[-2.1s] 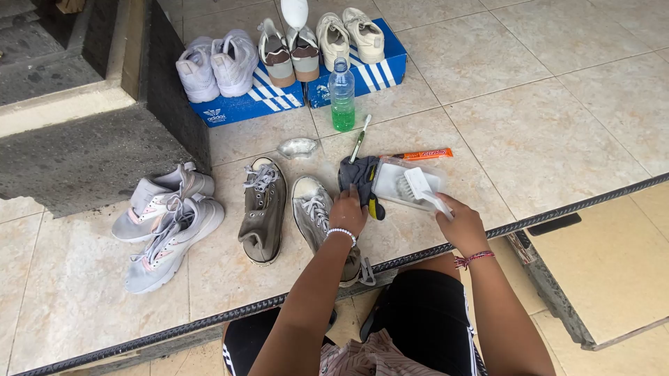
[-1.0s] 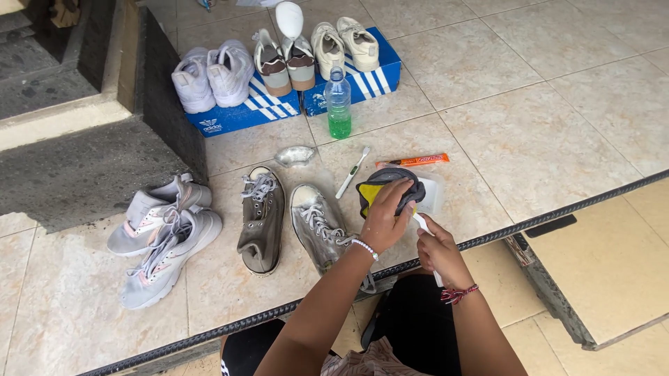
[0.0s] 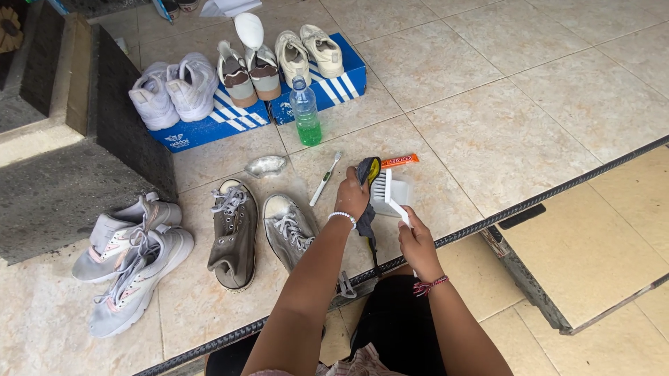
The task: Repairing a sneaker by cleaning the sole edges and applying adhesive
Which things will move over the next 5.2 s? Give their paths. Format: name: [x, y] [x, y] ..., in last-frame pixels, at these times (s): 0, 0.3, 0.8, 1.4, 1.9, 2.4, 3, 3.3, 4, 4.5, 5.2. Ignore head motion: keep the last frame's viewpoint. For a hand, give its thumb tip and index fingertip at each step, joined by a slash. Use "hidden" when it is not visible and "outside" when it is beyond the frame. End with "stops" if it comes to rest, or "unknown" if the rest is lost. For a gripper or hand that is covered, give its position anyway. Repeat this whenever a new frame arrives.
gray and yellow cloth: [367, 193] [360, 206] [326, 235] [375, 202] [373, 174] [375, 185] [373, 198] [375, 208] [380, 204] [369, 195] [368, 196]
white scrub brush: [392, 202] [403, 198] [316, 180] [300, 201] stops
left hand: [365, 179]/[357, 175] [354, 187]/[349, 183] [311, 201]/[316, 205] [357, 188]/[360, 171] [363, 157]/[370, 166] [361, 170]/[364, 176] [363, 206]/[357, 200] [367, 214]/[358, 210] [364, 179]/[371, 173] [356, 187]/[372, 190] [359, 192]/[364, 198]
right hand: [402, 224]/[398, 209] [412, 222]/[410, 207] [319, 195]/[318, 182] [401, 193]/[367, 191] [377, 171]/[369, 189] [378, 185]/[379, 198] [370, 208]/[366, 193] [375, 223]/[372, 187] [379, 196]/[374, 185] [359, 187]/[356, 183] [362, 182]/[361, 189]

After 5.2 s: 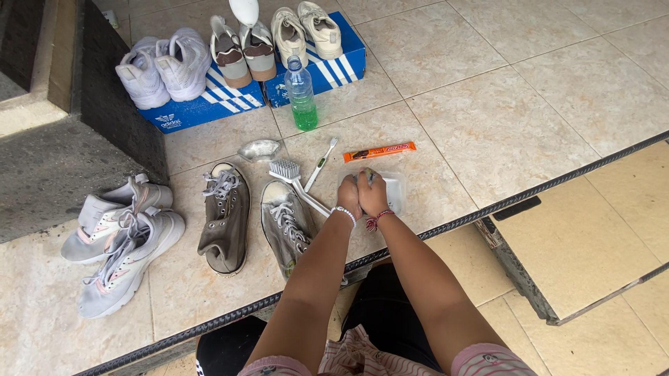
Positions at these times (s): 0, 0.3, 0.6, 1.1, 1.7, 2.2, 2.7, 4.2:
gray and yellow cloth: [366, 178] [366, 173] [369, 169] [367, 192] [371, 186] [350, 166] [262, 177] [375, 190]
left hand: [356, 174]/[361, 181] [357, 171]/[363, 175] [359, 167]/[367, 168] [289, 240]/[299, 234] [316, 252]/[272, 229] [313, 259]/[291, 231] [320, 269]/[287, 234] [268, 238]/[277, 233]
right hand: [360, 163]/[359, 170] [363, 157]/[363, 169] [369, 154]/[370, 171] [374, 177]/[365, 176] [367, 184]/[379, 180] [345, 164]/[355, 156] [291, 203]/[256, 195] [370, 182]/[371, 168]

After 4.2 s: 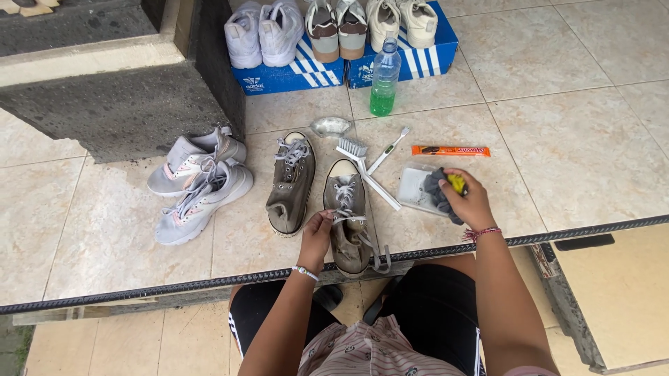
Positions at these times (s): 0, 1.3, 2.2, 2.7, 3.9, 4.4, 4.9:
gray and yellow cloth: [443, 191] [441, 177] [455, 171] [444, 177] [337, 175] [352, 163] [349, 173]
left hand: [328, 215]/[336, 212] [330, 224]/[332, 222] [341, 222]/[336, 209] [357, 223]/[339, 212] [348, 228]/[340, 201] stops
right hand: [440, 182]/[444, 169] [437, 180]/[440, 170] [452, 158]/[455, 157] [443, 164]/[441, 167] [355, 185]/[331, 170] [361, 175]/[348, 151] [356, 184]/[347, 167]

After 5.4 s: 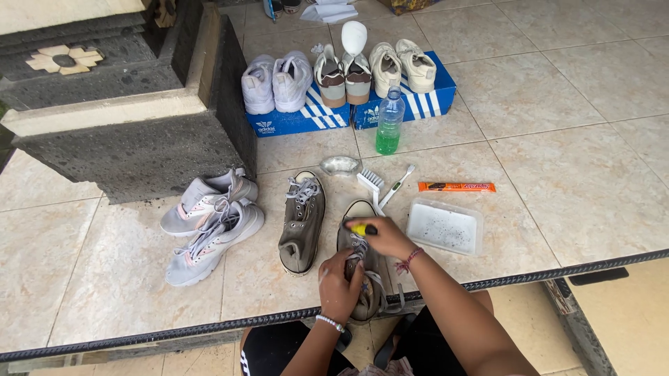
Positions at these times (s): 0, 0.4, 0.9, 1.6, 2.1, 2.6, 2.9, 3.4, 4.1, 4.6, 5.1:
gray and yellow cloth: [361, 229] [341, 240] [381, 214] [422, 233] [436, 225] [451, 220] [449, 214] [455, 208] [406, 205] [353, 224] [363, 232]
olive canvas sneaker with white toe cap: [363, 259] [361, 264] [356, 249] [325, 246] [337, 243] [344, 242] [349, 240] [353, 236] [355, 235] [359, 247] [349, 249]
left hand: [359, 264]/[353, 251] [380, 308]/[336, 269] [353, 285]/[338, 264] [309, 273]/[315, 261] [326, 268]/[331, 254] [327, 266]/[353, 253] [353, 258]/[357, 249] [359, 269]/[353, 254] [349, 239]/[360, 242] [341, 245]/[347, 273] [343, 240]/[338, 227]
right hand: [367, 237]/[346, 225] [358, 250]/[331, 242] [378, 221]/[372, 201] [427, 244]/[414, 219] [443, 237]/[433, 220] [447, 212]/[453, 221] [438, 218]/[446, 216] [451, 213]/[451, 200] [400, 208]/[402, 190] [363, 230]/[347, 213] [364, 239]/[355, 215]

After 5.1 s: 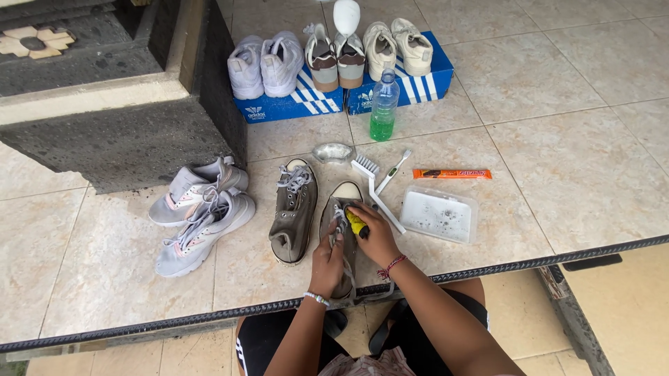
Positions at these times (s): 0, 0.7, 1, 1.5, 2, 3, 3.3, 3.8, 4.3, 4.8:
gray and yellow cloth: [356, 222] [360, 194] [352, 240] [343, 204] [328, 214] [432, 211] [432, 206] [452, 196] stops
olive canvas sneaker with white toe cap: [342, 240] [344, 237] [343, 234] [343, 236] [345, 236] [349, 229] [347, 223] [368, 226] stops
left hand: [335, 232]/[331, 217] [338, 220]/[336, 218] [337, 224]/[341, 212] [338, 227]/[347, 225] [344, 232]/[348, 236] [350, 285]/[346, 255] [331, 288]/[345, 253] [372, 282]/[367, 262] [358, 277]/[352, 256] [363, 280]/[359, 261]
right hand: [358, 230]/[349, 206] [360, 203]/[355, 181] [364, 253]/[353, 226] [350, 212]/[339, 198] [339, 217]/[326, 214] [426, 226]/[435, 199] [430, 214]/[433, 194] [441, 188]/[444, 187] [438, 190]/[438, 189] [450, 192]/[446, 202]

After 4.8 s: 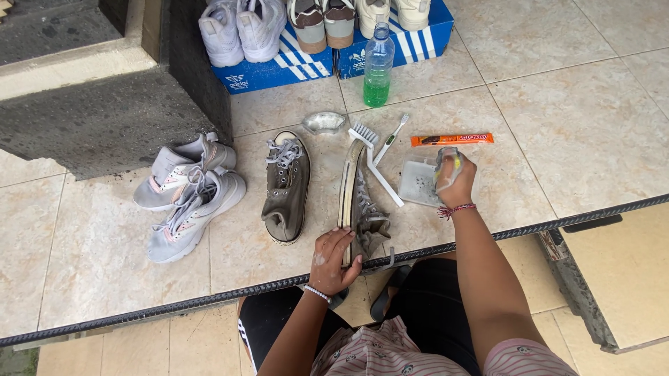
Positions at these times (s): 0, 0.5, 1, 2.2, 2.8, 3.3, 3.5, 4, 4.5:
gray and yellow cloth: [448, 166] [382, 168] [356, 131] [315, 210] [339, 228] [332, 192] [339, 214] [339, 216] [438, 182]
olive canvas sneaker with white toe cap: [361, 202] [362, 204] [358, 207] [325, 197] [340, 194] [345, 174] [347, 174] [348, 176] [338, 176]
left hand: [361, 255]/[356, 235] [361, 252]/[352, 225] [361, 254]/[355, 229] [349, 245]/[310, 223] [353, 248]/[317, 215] [348, 223]/[320, 190] [351, 225]/[322, 190] [351, 225]/[322, 191] [350, 219]/[346, 194]
right hand: [449, 157]/[445, 168] [367, 175]/[384, 150] [353, 139]/[356, 119] [322, 226]/[312, 209] [349, 238]/[330, 225] [335, 198]/[325, 184] [344, 222]/[332, 210] [343, 220]/[330, 209] [443, 184]/[444, 163]

